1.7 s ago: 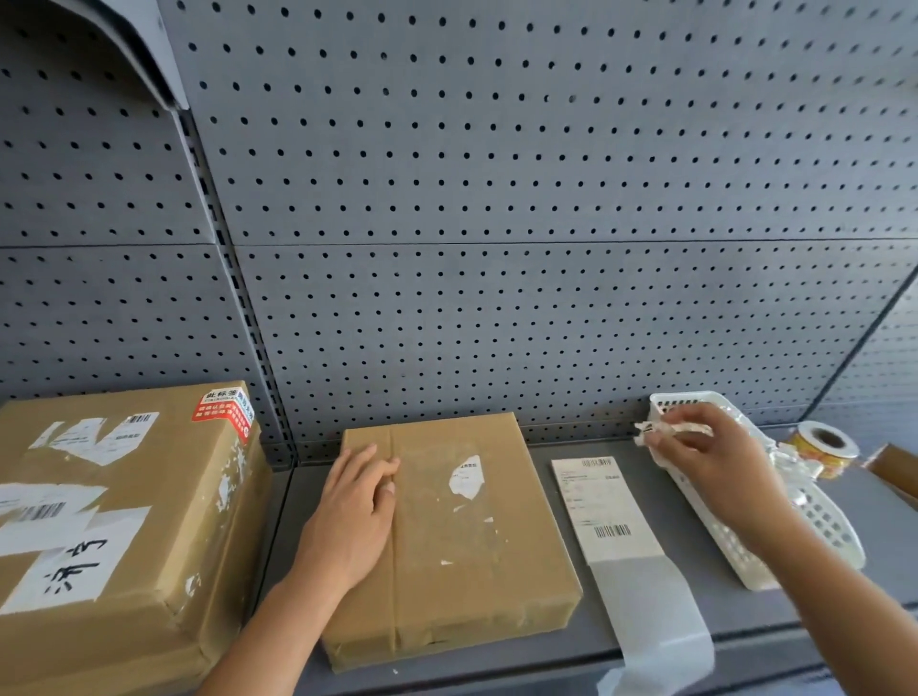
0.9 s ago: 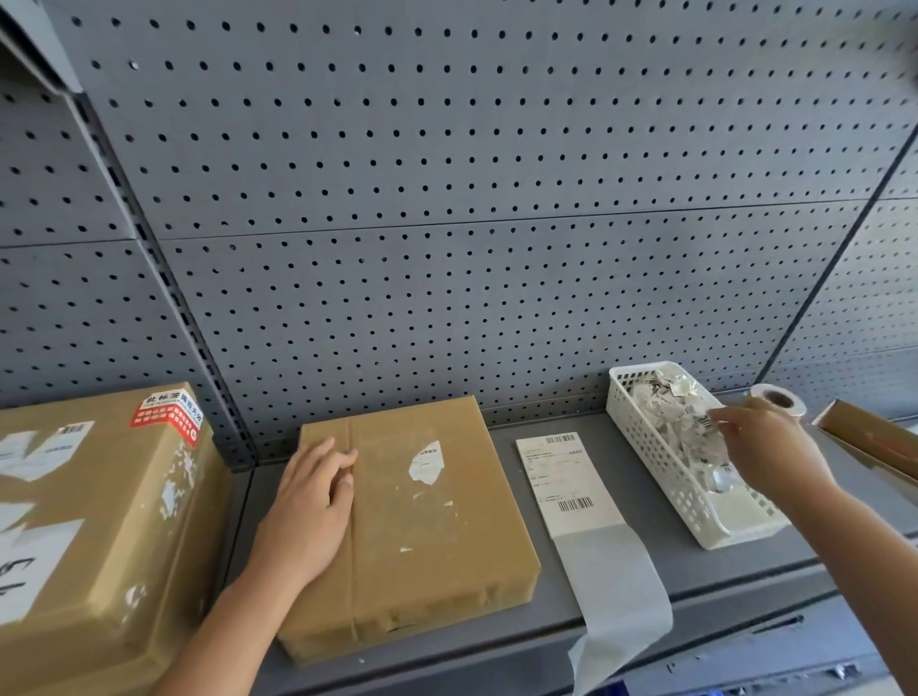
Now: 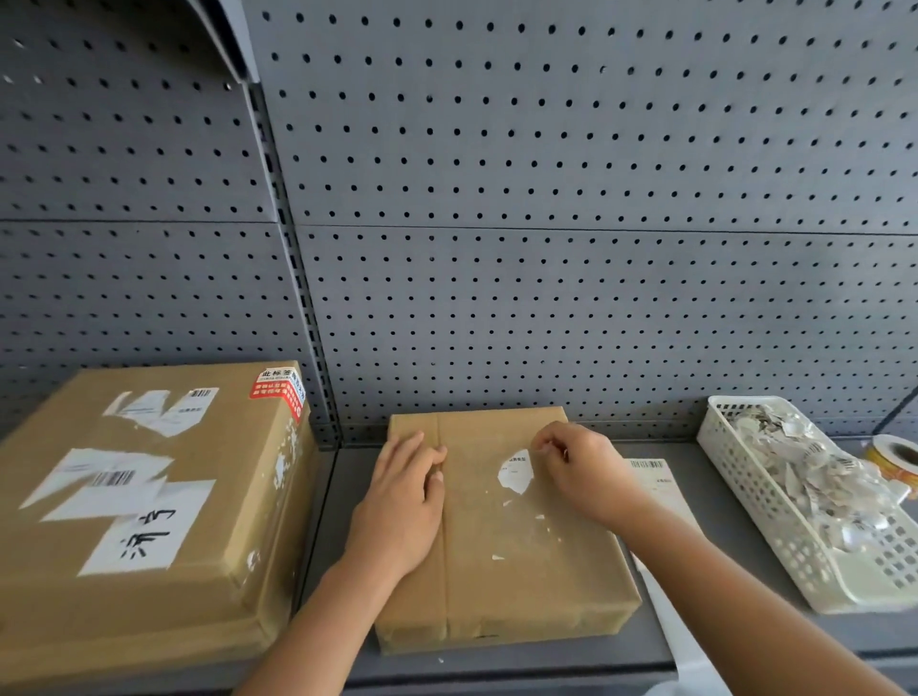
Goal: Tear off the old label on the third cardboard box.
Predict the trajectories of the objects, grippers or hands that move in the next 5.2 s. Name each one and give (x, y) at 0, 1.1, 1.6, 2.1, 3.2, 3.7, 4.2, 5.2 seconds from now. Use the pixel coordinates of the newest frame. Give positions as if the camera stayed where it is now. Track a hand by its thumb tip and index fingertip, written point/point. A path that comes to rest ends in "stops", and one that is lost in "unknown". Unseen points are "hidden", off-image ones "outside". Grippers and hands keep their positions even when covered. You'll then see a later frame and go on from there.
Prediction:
small white label remnant: (515, 472) (515, 472) (513, 474) (512, 471) (533, 484) (760, 431) (838, 464) (858, 469)
right hand: (555, 444)/(536, 448) (537, 446)/(528, 449) (534, 445)/(534, 444) (533, 445)/(536, 449) (550, 458)/(551, 465) (744, 432)/(743, 414) (848, 466)/(832, 457) (847, 467)/(835, 444)

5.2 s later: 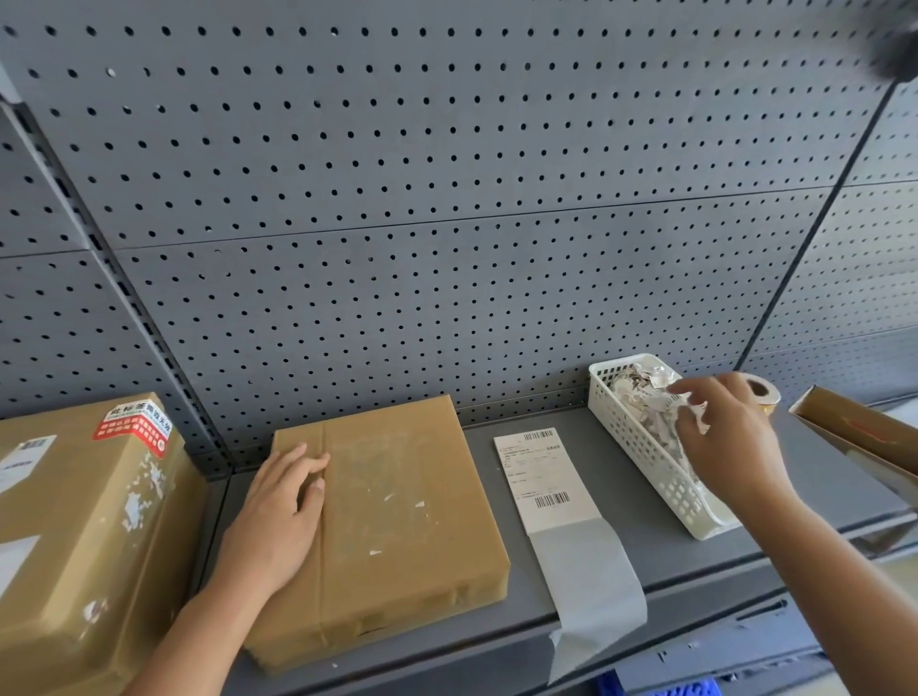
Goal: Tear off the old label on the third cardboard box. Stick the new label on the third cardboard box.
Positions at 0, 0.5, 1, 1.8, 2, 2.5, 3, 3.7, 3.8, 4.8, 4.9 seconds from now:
printed shipping label: (544, 478) (544, 478) (553, 446) (571, 443) (569, 443) (575, 431) (576, 433) (589, 467) (592, 470) (649, 459) (654, 452)
label strip with backing paper: (572, 540) (572, 540) (583, 547) (601, 558) (599, 558) (595, 546) (607, 547) (607, 556) (609, 557) (599, 551) (597, 549)
left hand: (317, 476)/(329, 452) (337, 468)/(345, 449) (500, 476)/(508, 475) (577, 491)/(585, 494) (576, 495)/(591, 491) (571, 507)/(570, 516) (570, 476)/(573, 487) (566, 459)/(568, 465) (558, 459)/(560, 468) (565, 442)/(569, 457) (565, 454)/(565, 466)
right hand: (684, 409)/(674, 390) (569, 561)/(560, 509) (593, 486)/(582, 472) (604, 497)/(589, 485) (580, 491)/(577, 483) (603, 455)/(602, 465) (606, 456)/(602, 468) (630, 434)/(628, 449) (637, 434)/(632, 447) (681, 399)/(675, 415) (704, 387)/(697, 404)

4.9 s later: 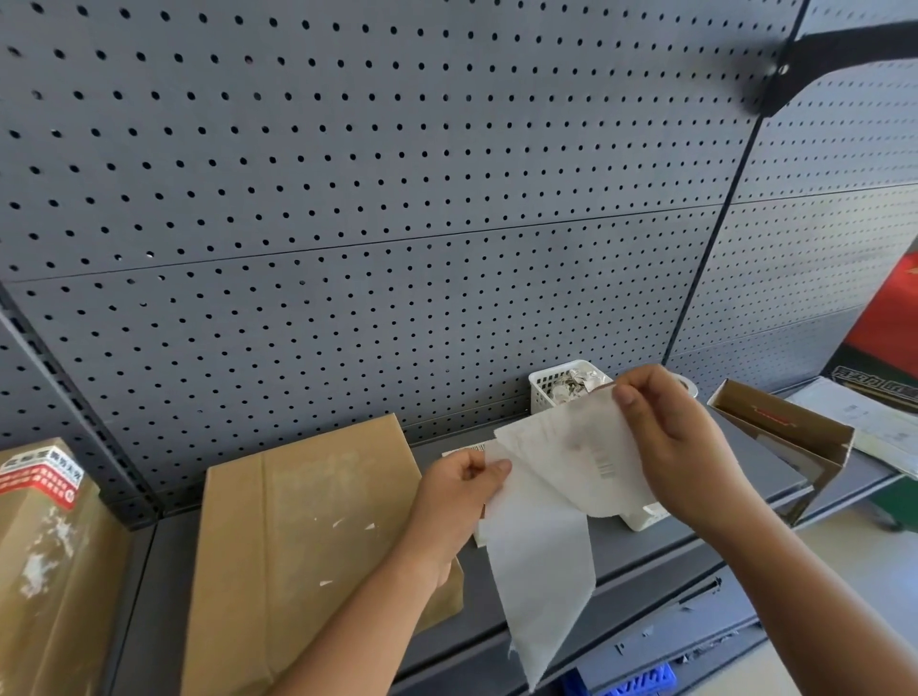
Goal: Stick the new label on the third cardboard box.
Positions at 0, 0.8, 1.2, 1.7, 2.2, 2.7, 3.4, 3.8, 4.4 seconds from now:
printed shipping label: (581, 453) (583, 402) (472, 437) (372, 443) (316, 496) (323, 512) (323, 520) stops
label strip with backing paper: (539, 552) (525, 542) (500, 521) stops
left hand: (505, 463)/(506, 475) (485, 432)/(452, 432) (440, 397)/(460, 429) (331, 449)/(348, 448) (266, 499)/(284, 503) (286, 516)/(284, 520) (290, 497)/(279, 449) (293, 513)/(297, 455) (296, 500)/(262, 462)
right hand: (620, 389)/(614, 405) (638, 359)/(630, 369) (495, 423)/(484, 430) (412, 448)/(398, 437) (352, 473)/(358, 500) (354, 495)/(363, 507) (349, 492)/(341, 470) (311, 506)/(307, 461) (328, 496)/(346, 443)

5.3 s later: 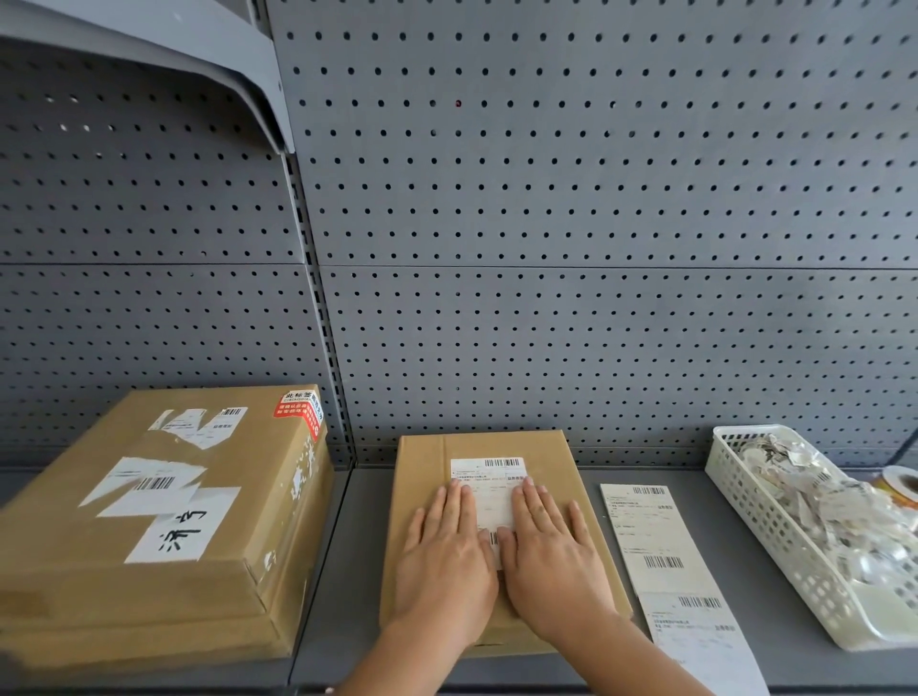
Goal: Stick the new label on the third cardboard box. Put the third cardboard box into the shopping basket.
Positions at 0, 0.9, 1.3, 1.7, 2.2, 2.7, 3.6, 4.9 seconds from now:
plain cardboard box: (495, 538) (495, 538) (495, 538) (501, 540) (550, 512) (773, 577) outside outside
printed shipping label: (492, 508) (492, 508) (492, 508) (500, 513) (557, 498) (796, 570) hidden outside
left hand: (484, 534)/(463, 468) (479, 553)/(450, 530) (434, 524)/(367, 493) (461, 544)/(386, 490) (507, 531)/(433, 446) (733, 616)/(623, 463) outside outside
right hand: (504, 529)/(518, 484) (521, 577)/(542, 566) (568, 527)/(611, 483) (559, 538)/(576, 526) (629, 545)/(667, 516) outside unknown

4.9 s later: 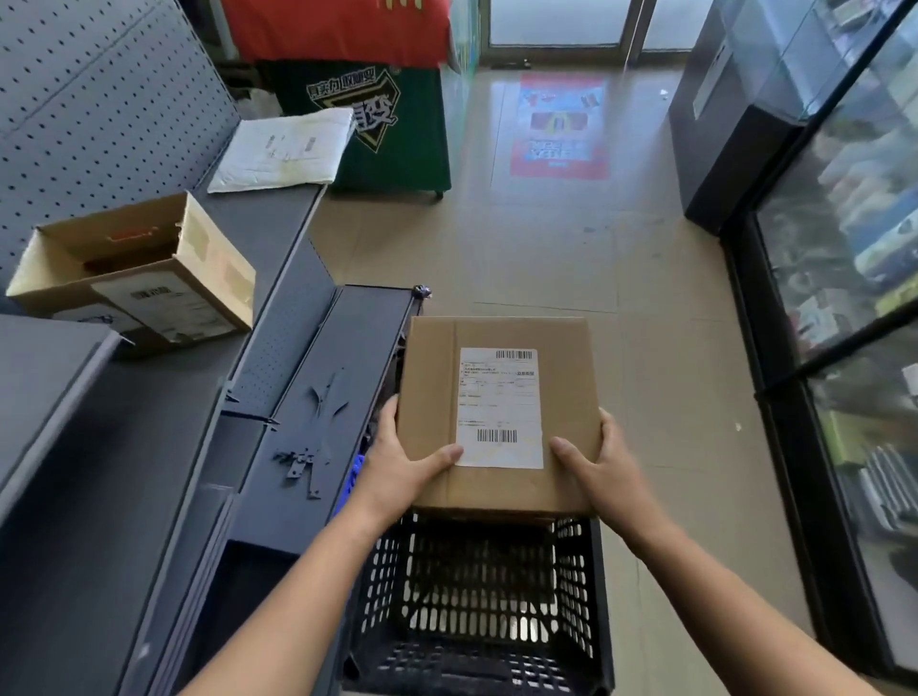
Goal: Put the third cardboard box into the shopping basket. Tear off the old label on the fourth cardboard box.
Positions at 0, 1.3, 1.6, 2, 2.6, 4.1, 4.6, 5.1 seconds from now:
plain cardboard box: (498, 416) (493, 442) (495, 451) (495, 451) hidden hidden hidden hidden
printed shipping label: (499, 408) (491, 438) (493, 445) (493, 445) hidden hidden hidden hidden
left hand: (464, 449)/(399, 394) (453, 448)/(416, 411) (436, 418)/(425, 389) (361, 370)/(358, 342) outside unknown
right hand: (553, 440)/(586, 407) (536, 454)/(564, 426) (536, 429)/(545, 407) (489, 386)/(490, 363) outside unknown

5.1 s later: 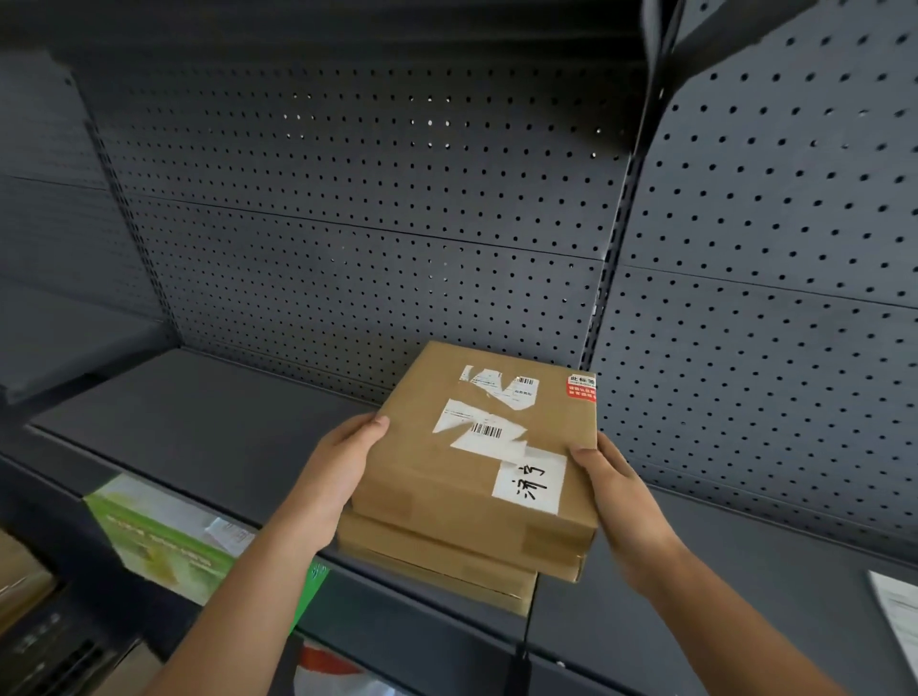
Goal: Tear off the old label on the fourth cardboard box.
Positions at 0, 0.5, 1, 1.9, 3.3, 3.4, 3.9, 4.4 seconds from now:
cardboard box with red sticker: (480, 452) (659, 497) (815, 587) (772, 606) stops
left hand: (386, 416)/(392, 415) (547, 448)/(538, 454) (696, 503)/(658, 497) (679, 542)/(639, 527) (710, 521)/(715, 494) stops
right hand: (574, 445)/(566, 429) (777, 507)/(760, 478) outside (899, 640)/(883, 599) (800, 520)/(784, 526) (801, 519)/(783, 522) stops

